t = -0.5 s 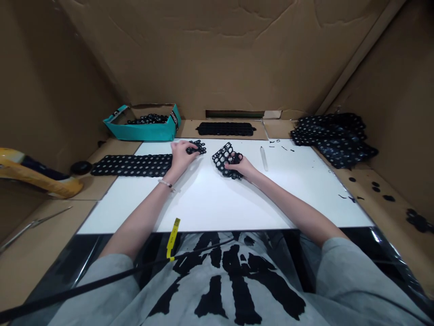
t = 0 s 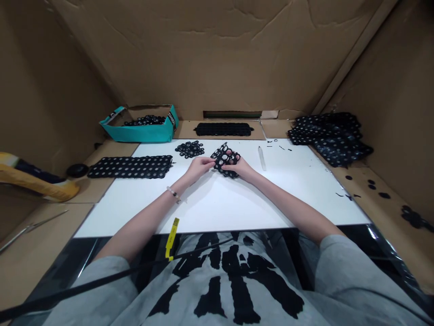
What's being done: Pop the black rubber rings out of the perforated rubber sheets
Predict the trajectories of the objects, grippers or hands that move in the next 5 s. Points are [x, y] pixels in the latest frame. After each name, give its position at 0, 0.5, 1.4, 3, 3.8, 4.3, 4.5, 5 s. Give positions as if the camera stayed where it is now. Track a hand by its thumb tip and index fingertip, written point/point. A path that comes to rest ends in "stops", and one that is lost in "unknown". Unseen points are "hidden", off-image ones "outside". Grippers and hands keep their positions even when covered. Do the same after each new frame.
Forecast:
left hand: [216, 164]/[216, 164] [187, 151]/[189, 150] [200, 151]/[200, 151] unknown

